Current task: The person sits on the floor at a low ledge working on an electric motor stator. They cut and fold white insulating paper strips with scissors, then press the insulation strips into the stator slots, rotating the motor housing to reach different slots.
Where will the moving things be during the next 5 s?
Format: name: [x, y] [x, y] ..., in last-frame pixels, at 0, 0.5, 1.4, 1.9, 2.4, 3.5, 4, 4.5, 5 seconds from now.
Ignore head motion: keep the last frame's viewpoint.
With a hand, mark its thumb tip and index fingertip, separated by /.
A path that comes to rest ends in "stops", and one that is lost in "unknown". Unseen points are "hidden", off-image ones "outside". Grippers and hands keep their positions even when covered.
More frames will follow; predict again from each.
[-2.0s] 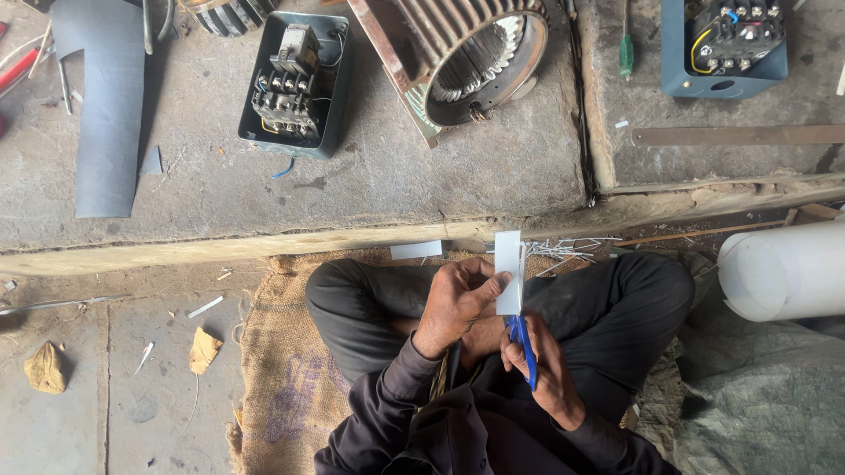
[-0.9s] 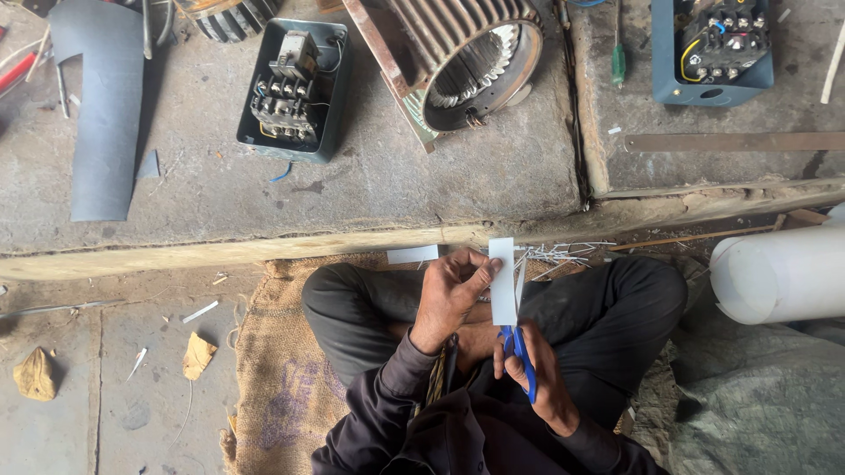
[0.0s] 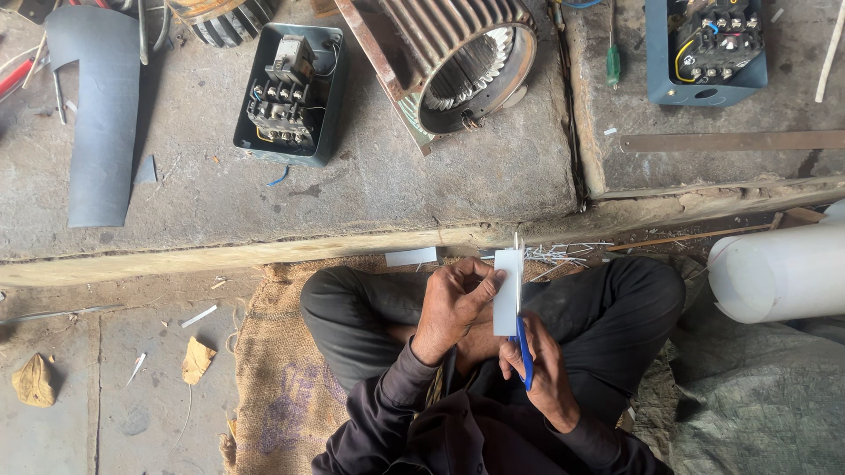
white insulating paper strip: [507, 293] [492, 287] [502, 313] [505, 330] [509, 330] [506, 330] [503, 332] [503, 318] [522, 295]
blue-handled scissors: [520, 321] [532, 295] [534, 306] stops
left hand: [500, 276]/[499, 278] [484, 272]/[487, 274] [490, 292]/[495, 287] [496, 295]/[498, 289] [497, 294]/[499, 287] [506, 300]/[507, 286] [505, 300]/[507, 295] [497, 295]/[500, 289] [487, 291]/[483, 265]
right hand: [505, 339]/[504, 330] [535, 323]/[544, 293] [512, 282]/[509, 268] [511, 293]/[512, 285] [512, 292]/[513, 284] [519, 299]/[520, 288] [522, 302]/[522, 294] [528, 300]/[520, 291] [549, 289]/[540, 275]

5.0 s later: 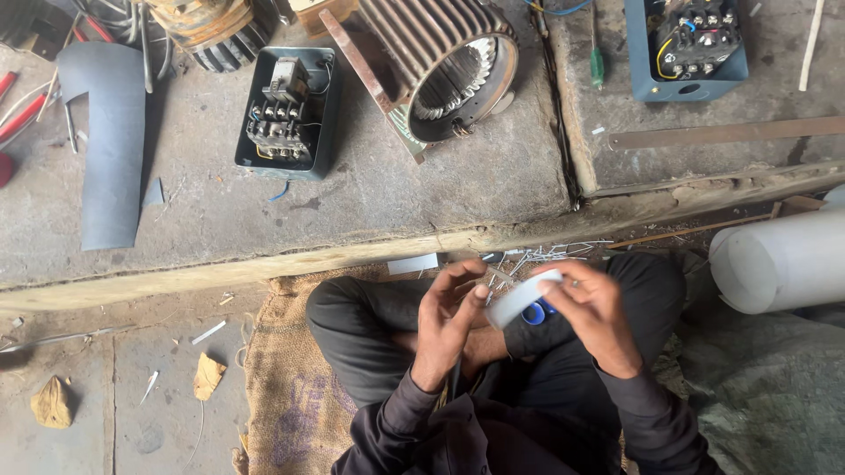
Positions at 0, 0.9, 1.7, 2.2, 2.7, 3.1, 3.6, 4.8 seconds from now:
white insulating paper strip: [522, 296] [519, 330] [510, 328] [515, 326] [513, 328] [512, 328] [511, 330] hidden
left hand: [486, 293]/[481, 267] [506, 300]/[508, 289] [505, 293]/[505, 285] [507, 295]/[506, 287] [505, 296]/[507, 285] [507, 295]/[506, 286] [506, 296]/[507, 288] [508, 262]/[507, 249]
right hand: [547, 287]/[538, 275] [520, 295]/[518, 284] [519, 295]/[518, 283] [521, 298]/[520, 287] [521, 301]/[518, 285] [522, 294]/[520, 283] [520, 295]/[521, 284] [578, 250]/[573, 235]

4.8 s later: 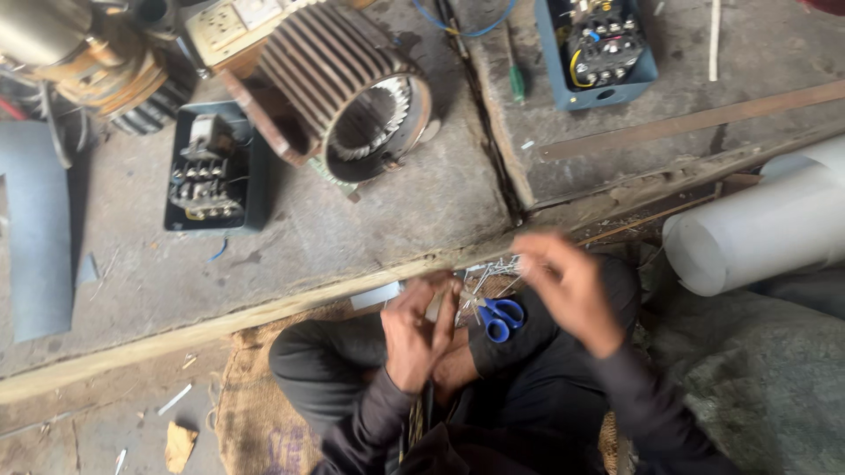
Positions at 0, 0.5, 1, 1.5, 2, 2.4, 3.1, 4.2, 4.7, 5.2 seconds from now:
white insulating paper strip: hidden [492, 181] [505, 191] [508, 186] [510, 175] [510, 178] [511, 172] [551, 249] [552, 254] [501, 179]
long steel ruler: [697, 121] [720, 100] [706, 108] [729, 107] [718, 117] [708, 119] [745, 106] [777, 105] [777, 105] [758, 99]
left hand: [456, 290]/[453, 278] [538, 199]/[539, 175] [557, 230]/[539, 184] [558, 225]/[541, 176] [544, 221]/[536, 173] [542, 228]/[537, 176] [543, 217]/[535, 170] [540, 260]/[537, 248] [546, 256]/[545, 246] [531, 163]/[530, 154]
right hand: [524, 267]/[519, 252] [547, 171]/[548, 152] [546, 175]/[545, 165] [549, 163]/[550, 155] [546, 163]/[546, 155] [549, 177]/[548, 170] [553, 144]/[553, 136] [564, 249]/[569, 235] [562, 245]/[568, 243] [563, 152]/[563, 127]

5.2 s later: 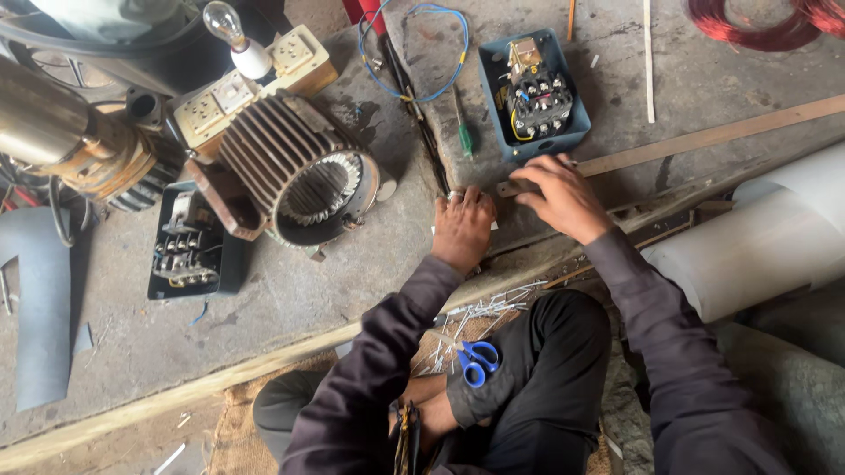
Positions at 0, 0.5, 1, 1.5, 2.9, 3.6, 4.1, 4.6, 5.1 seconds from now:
white insulating paper strip: [463, 227] [470, 222] [469, 221] [471, 226] [471, 223] [495, 230] [474, 308] [427, 350] [407, 357]
long steel ruler: [677, 144] [668, 154] [659, 157] [649, 156] [647, 162] [601, 173] stops
left hand: [490, 210]/[488, 202] [495, 222]/[494, 212] [524, 260]/[497, 215] [525, 264]/[501, 219] [507, 270]/[490, 218] [502, 247]/[499, 230] [461, 307]/[451, 289] [424, 348]/[423, 329] [410, 364]/[405, 346]
right hand: [519, 198]/[516, 175] [513, 206]/[513, 197] [508, 207]/[508, 197] [507, 210]/[505, 198] [510, 224]/[508, 216] [518, 188]/[518, 174] [485, 300]/[487, 293] [428, 356]/[424, 344] [415, 367]/[415, 347]

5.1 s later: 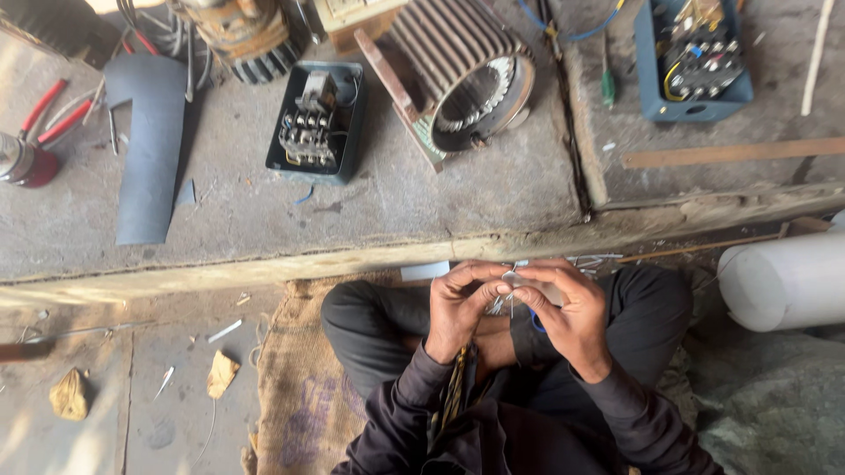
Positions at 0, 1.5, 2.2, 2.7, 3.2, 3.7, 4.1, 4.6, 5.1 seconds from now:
white insulating paper strip: [510, 280] hidden hidden [500, 122] [500, 123] [509, 129] [506, 125] [504, 123] [503, 118]
left hand: [508, 288]/[507, 270] [408, 168]/[403, 154] [411, 168]/[406, 155] stops
right hand: [518, 290]/[523, 271] [495, 118]/[496, 114] [495, 119]/[501, 115] [495, 124]/[504, 108] [496, 128]/[507, 118] [499, 133]/[515, 121] [496, 128]/[511, 114] stops

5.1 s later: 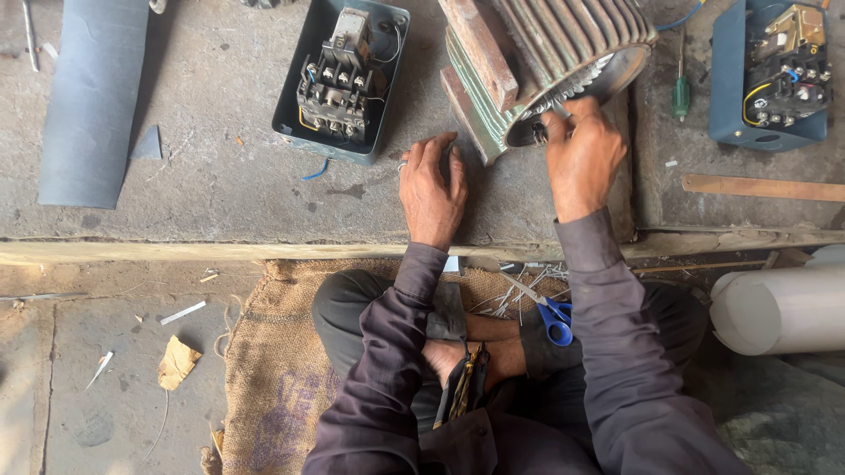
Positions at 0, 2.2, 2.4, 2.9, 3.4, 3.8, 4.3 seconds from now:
ribbed electric motor stator housing: [544, 55] [544, 54] [532, 57] [546, 64] [474, 74] [444, 77] [590, 77]
left hand: [455, 151]/[451, 135] [447, 150]/[443, 135] [447, 150]/[443, 134] [418, 136]/[417, 114] [388, 71]/[418, 54] [380, 93]/[401, 70] [441, 70]/[489, 64]
right hand: [550, 116]/[568, 111] [450, 61]/[414, 44] [458, 62]/[430, 60] [514, 124]/[487, 130] [568, 132]/[551, 114] [566, 127]/[541, 127] [615, 142]/[599, 125]

